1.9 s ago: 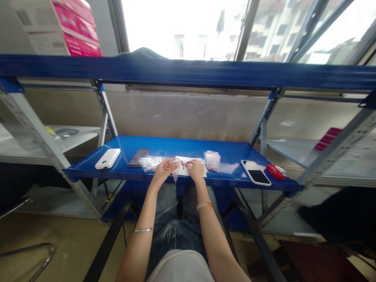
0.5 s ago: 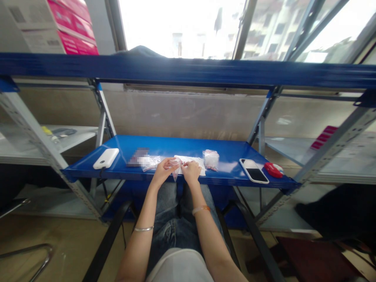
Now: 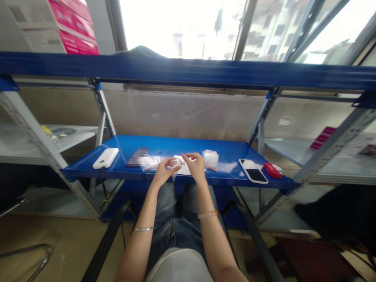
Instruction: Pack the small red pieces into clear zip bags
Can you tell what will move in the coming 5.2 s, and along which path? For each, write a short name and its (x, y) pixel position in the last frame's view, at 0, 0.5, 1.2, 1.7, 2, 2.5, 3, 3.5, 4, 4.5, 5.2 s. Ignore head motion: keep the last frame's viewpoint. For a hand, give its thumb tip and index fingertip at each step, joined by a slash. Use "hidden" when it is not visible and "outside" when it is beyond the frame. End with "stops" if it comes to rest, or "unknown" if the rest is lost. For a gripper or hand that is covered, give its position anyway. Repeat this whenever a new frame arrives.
left hand: (181, 166)/(176, 159) (181, 166)/(175, 159) (176, 160)/(175, 161) (171, 158)/(171, 158) (170, 158)/(170, 157) (172, 157)/(172, 162) (173, 157)/(173, 157) (172, 157)/(171, 157) (175, 159)/(174, 159) (176, 159)/(175, 161) (180, 161)/(179, 161)
right hand: (182, 154)/(183, 158) (177, 163)/(177, 166) (186, 162)/(185, 157) (184, 162)/(183, 157) (183, 160)/(183, 156) (186, 158)/(185, 160) (188, 157)/(186, 159) (187, 158)/(185, 160) (186, 159)/(186, 162) (182, 161)/(182, 163) (181, 161)/(181, 163)

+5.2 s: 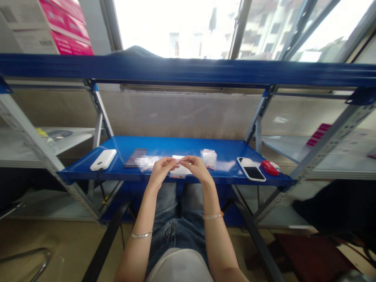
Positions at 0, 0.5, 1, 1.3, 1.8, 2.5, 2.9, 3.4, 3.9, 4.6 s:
clear zip bag: (178, 169) (177, 169) (178, 170) (178, 175) (178, 173) (180, 167) (204, 157) (209, 159) stops
left hand: (178, 161)/(177, 161) (177, 161)/(175, 161) (179, 161)/(177, 162) (182, 164)/(179, 165) (179, 163)/(178, 164) (175, 159)/(173, 155) (193, 170)/(189, 160) (206, 185)/(207, 173) (163, 163)/(161, 159) (146, 166)/(141, 166)
right hand: (179, 161)/(179, 163) (183, 161)/(180, 163) (180, 163)/(179, 163) (180, 166)/(180, 167) (179, 164)/(187, 173) (182, 169)/(183, 172) (209, 162)/(208, 161) (211, 168)/(215, 163) (212, 165)/(218, 159) (201, 161)/(204, 156)

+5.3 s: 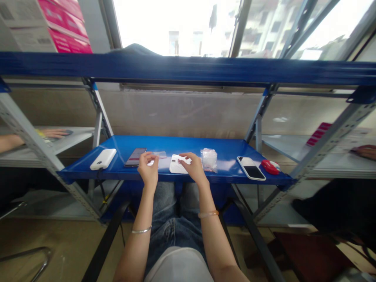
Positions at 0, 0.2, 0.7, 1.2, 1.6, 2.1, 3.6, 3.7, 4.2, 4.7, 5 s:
clear zip bag: (156, 156) (168, 161) (169, 152) (175, 155) (178, 157) (179, 156) (176, 164) (176, 164) (176, 166) stops
left hand: (158, 156)/(151, 153) (174, 159)/(171, 155) (173, 156)/(170, 152) (175, 160)/(177, 155) (176, 158)/(176, 153) (176, 159)/(176, 155) (178, 162)/(178, 161) (179, 162)/(177, 162) (175, 160)/(176, 164) (179, 163)/(177, 168) (179, 166)/(179, 169)
right hand: (181, 160)/(179, 156) (172, 163)/(168, 157) (173, 157)/(173, 156) (175, 161)/(172, 165) (176, 156)/(177, 160) (176, 157)/(177, 161) (177, 158)/(176, 164) (177, 159)/(175, 164) (178, 160)/(175, 165) (180, 165)/(177, 169) (180, 165)/(179, 170)

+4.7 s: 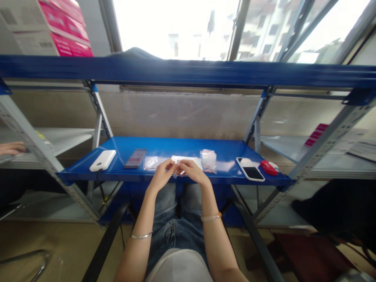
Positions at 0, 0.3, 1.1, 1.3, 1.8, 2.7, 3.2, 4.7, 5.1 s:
clear zip bag: (176, 170) (177, 169) (175, 167) (175, 168) (171, 162) (171, 164) (169, 159) (173, 172) (175, 169)
left hand: (179, 164)/(176, 169) (178, 167)/(178, 170) (173, 163)/(175, 170) (174, 163)/(175, 170) (169, 161)/(171, 166) (167, 161)/(167, 164) (171, 161)/(172, 163) (180, 179)/(175, 171) (180, 179)/(176, 172)
right hand: (180, 166)/(177, 170) (180, 166)/(178, 171) (175, 159)/(176, 167) (175, 159)/(177, 167) (172, 160)/(170, 166) (175, 161)/(176, 162) (171, 165)/(172, 160) (184, 165)/(184, 164) (182, 166)/(182, 166)

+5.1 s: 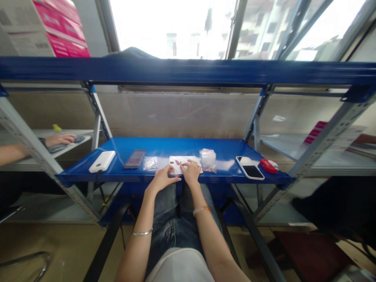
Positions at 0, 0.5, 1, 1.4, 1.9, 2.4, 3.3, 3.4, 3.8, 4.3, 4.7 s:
clear zip bag: (175, 169) (171, 168) (167, 170) (167, 172) (167, 172) (166, 172) stops
left hand: (180, 179)/(175, 172) (178, 169)/(171, 164) (173, 163)/(169, 159) (175, 167)/(171, 161) (175, 168)/(170, 161) (173, 167)/(170, 161) (177, 169)/(172, 161) (178, 168)/(173, 161) (174, 165)/(168, 160) stops
right hand: (182, 165)/(182, 165) (178, 159)/(176, 161) (182, 164)/(182, 164) (182, 162)/(182, 163) (172, 159)/(172, 159) (182, 166)/(180, 160) (177, 155)/(177, 156) (173, 156)/(174, 158) (178, 160)/(179, 158) (177, 160)/(176, 160) (176, 159)/(175, 160)

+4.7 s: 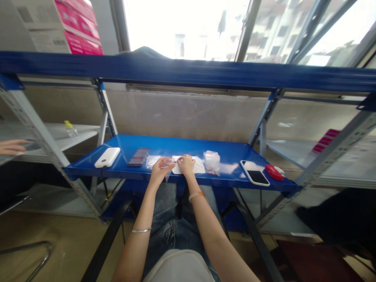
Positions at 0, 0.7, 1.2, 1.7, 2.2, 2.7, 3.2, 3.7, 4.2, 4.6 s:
clear zip bag: (167, 170) (169, 170) (168, 170) (169, 170) (169, 171) (169, 170) (168, 170) (171, 171) (175, 174) (176, 168)
left hand: (175, 165)/(170, 160) (177, 165)/(172, 159) (175, 165)/(171, 159) (176, 165)/(172, 159) (175, 165)/(171, 159) (175, 165)/(171, 159) (175, 165)/(171, 158) (174, 160)/(179, 164) (172, 160)/(178, 163) (173, 161)/(171, 160)
right hand: (179, 160)/(178, 160) (174, 153)/(176, 155) (181, 162)/(182, 163) (183, 163)/(184, 163) (183, 162)/(184, 163) (187, 163)/(185, 162) (188, 158)/(187, 159) (177, 160)/(176, 160) (181, 160)/(179, 161) (182, 161)/(182, 162)

